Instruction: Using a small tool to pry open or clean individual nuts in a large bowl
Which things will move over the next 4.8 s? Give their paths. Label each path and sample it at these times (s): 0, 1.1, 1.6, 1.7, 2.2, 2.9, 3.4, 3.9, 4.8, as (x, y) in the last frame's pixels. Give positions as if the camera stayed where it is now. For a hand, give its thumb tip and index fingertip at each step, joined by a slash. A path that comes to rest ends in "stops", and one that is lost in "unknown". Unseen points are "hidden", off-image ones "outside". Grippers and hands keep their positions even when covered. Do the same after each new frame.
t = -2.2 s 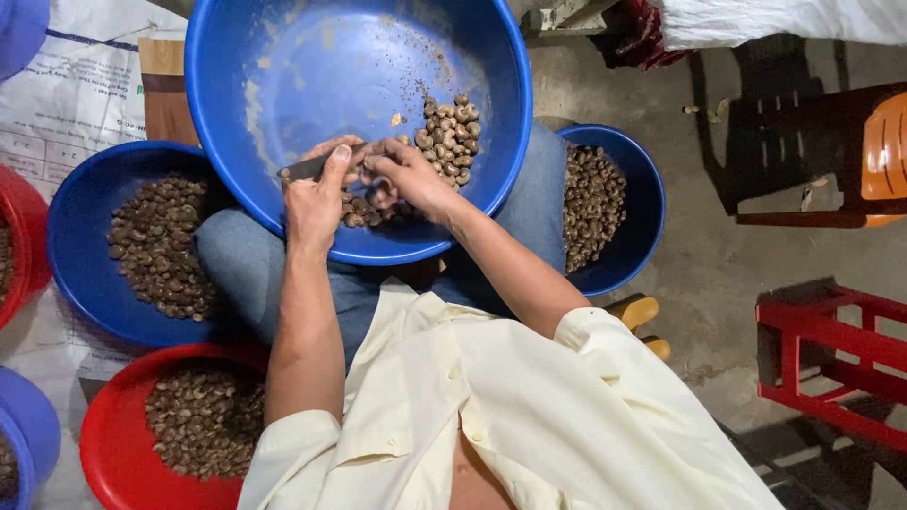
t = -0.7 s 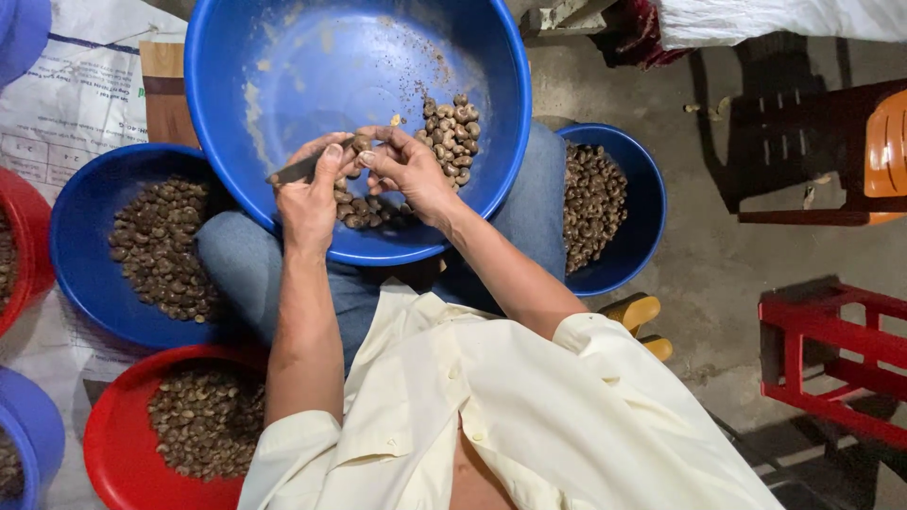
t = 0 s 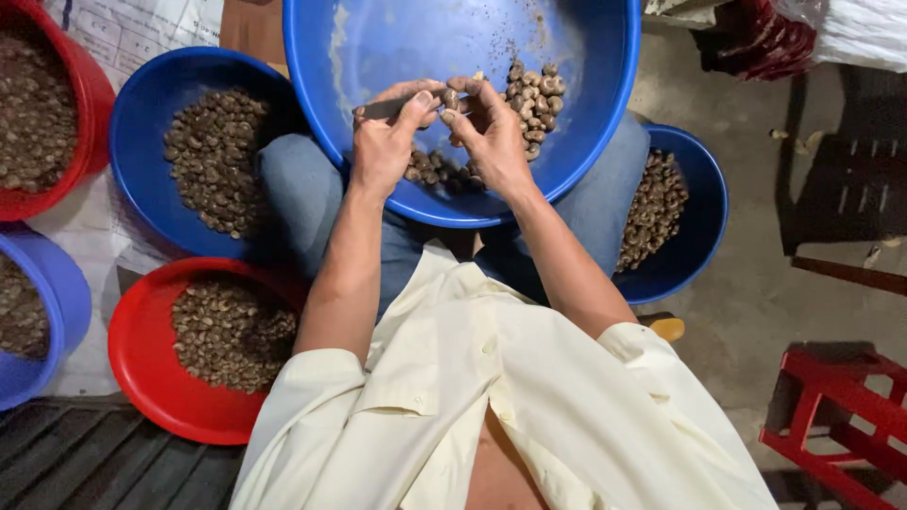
brown cashew nut: (449, 98) (457, 98) (467, 95) (502, 99) hidden hidden hidden hidden hidden
left hand: (428, 95)/(438, 88) (444, 99)/(451, 89) (440, 96)/(447, 86) (438, 94)/(443, 85) (429, 92)/(434, 84) (409, 86)/(413, 75) (416, 86)/(421, 77) (415, 87)/(422, 79) (431, 96)/(437, 90)
right hand: (448, 109)/(449, 86) (466, 97)/(450, 104) (473, 101)/(462, 99) (512, 98)/(506, 88) (662, 194)/(663, 195) (438, 154)/(436, 137) (424, 171)/(418, 161) (428, 172)/(428, 152) (426, 170)/(414, 156)

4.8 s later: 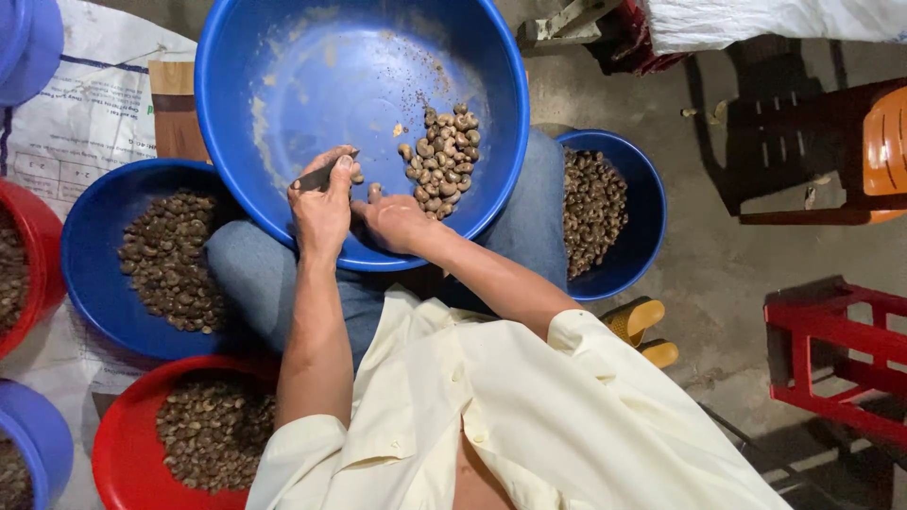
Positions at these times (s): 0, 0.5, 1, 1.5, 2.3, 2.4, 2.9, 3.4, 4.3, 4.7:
small dark knife: (320, 176) (322, 176) (322, 175) (332, 176) (320, 176) (326, 177) (332, 179) (323, 179) (337, 175) (339, 177)
left hand: (347, 157)/(351, 151) (348, 157)/(352, 151) (347, 157)/(351, 151) (357, 158)/(360, 149) (350, 154)/(356, 142) (356, 156)/(361, 146) (367, 160)/(375, 151) (355, 155)/(363, 146) (365, 161)/(370, 152) (370, 165)/(376, 156)
right hand: (368, 222)/(354, 212) (360, 229)/(355, 218) (354, 237)/(352, 223) (370, 164)/(365, 153) (369, 163)/(367, 144) (368, 166)/(367, 143) (374, 169)/(376, 141) (373, 171)/(375, 145) (380, 159)/(374, 155) (387, 158)/(373, 147)

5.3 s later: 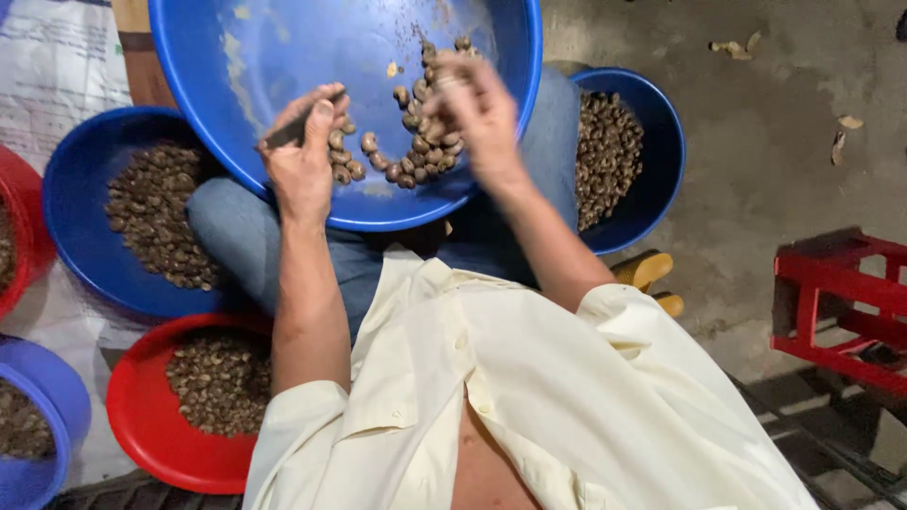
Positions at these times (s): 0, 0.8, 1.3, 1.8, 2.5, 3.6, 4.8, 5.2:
small dark knife: (299, 125) (277, 123) (290, 116) (299, 117) (296, 123) stops
left hand: (326, 105)/(332, 92) (298, 107)/(302, 86) (318, 91)/(321, 78) (330, 96)/(335, 85) (330, 97)/(334, 86) (338, 100)/(344, 88) (339, 100)/(346, 90) (335, 97)/(337, 83)
right hand: (445, 79)/(436, 65) (492, 91)/(483, 77) (368, 134)/(357, 114) (359, 95)/(351, 85) (355, 106)/(354, 94) (370, 80)/(353, 84) (358, 102)/(354, 87) (363, 102)/(358, 91)

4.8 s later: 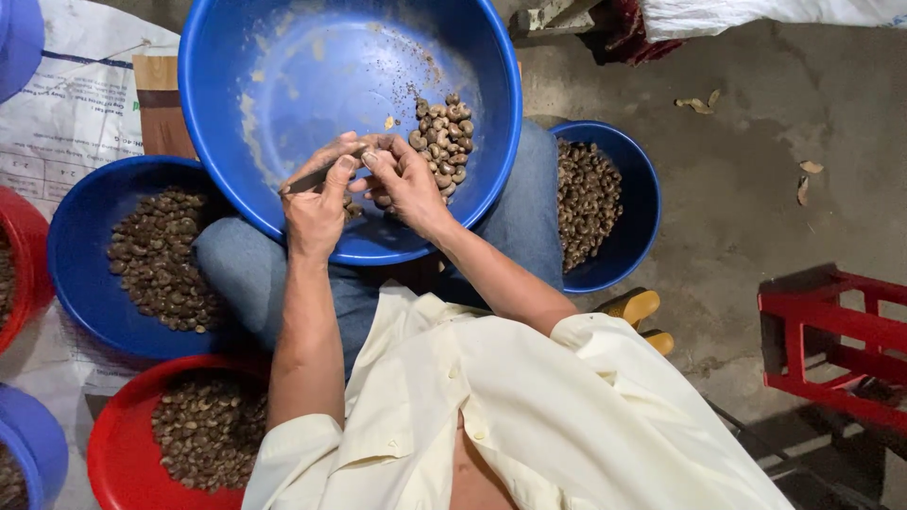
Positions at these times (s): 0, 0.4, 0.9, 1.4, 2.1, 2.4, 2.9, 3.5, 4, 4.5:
small dark knife: (317, 176) (312, 176) (316, 175) (310, 169) (263, 166) (272, 169) (288, 162) (307, 165) stops
brown cashew nut: (364, 150) (363, 150) (364, 154) (496, 106) hidden hidden hidden hidden hidden hidden
brown cashew nut: hidden hidden hidden hidden (337, 169) (344, 167) (351, 141) stops
left hand: (350, 155)/(356, 146) (346, 152)/(349, 140) (350, 154)/(354, 147) (338, 151)/(346, 143) (284, 145)/(294, 136) (290, 145)/(297, 132) (313, 141)/(318, 131) (333, 145)/(337, 133) (334, 146)/(337, 134) (340, 150)/(344, 138)
right hand: (366, 156)/(361, 143) (369, 156)/(365, 147) (368, 158)/(372, 141) (488, 118)/(493, 105) (501, 129)/(496, 116) (354, 178)/(341, 153) (346, 163)/(349, 148) (353, 146)/(349, 130) (357, 146)/(351, 130) (358, 142)/(346, 145)

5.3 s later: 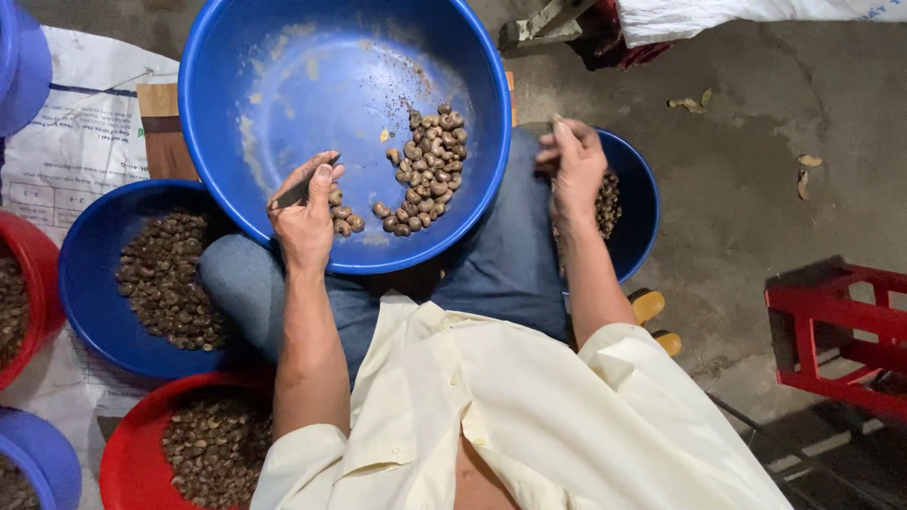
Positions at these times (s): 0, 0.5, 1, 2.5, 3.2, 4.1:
left hand: (325, 162)/(327, 154) (326, 164)/(329, 158) (321, 163)/(325, 155) (321, 166)/(323, 160) (333, 169)/(336, 159) (342, 172)/(342, 162)
right hand: (558, 122)/(563, 123) (577, 159)/(587, 154) (382, 227)/(378, 201) (371, 230)/(368, 212) (353, 167)/(348, 154) (353, 175)/(354, 154)

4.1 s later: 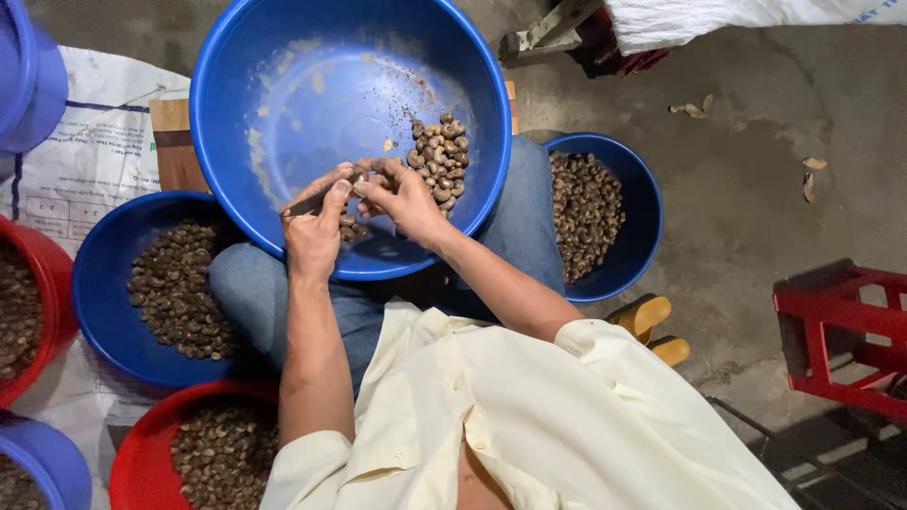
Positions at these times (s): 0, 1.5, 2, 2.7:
brown cashew nut: (359, 178) (364, 178) (365, 179) (450, 131)
right hand: (357, 185)/(359, 164) (368, 177)/(356, 177) (371, 177)/(359, 174) (458, 137)/(456, 125)

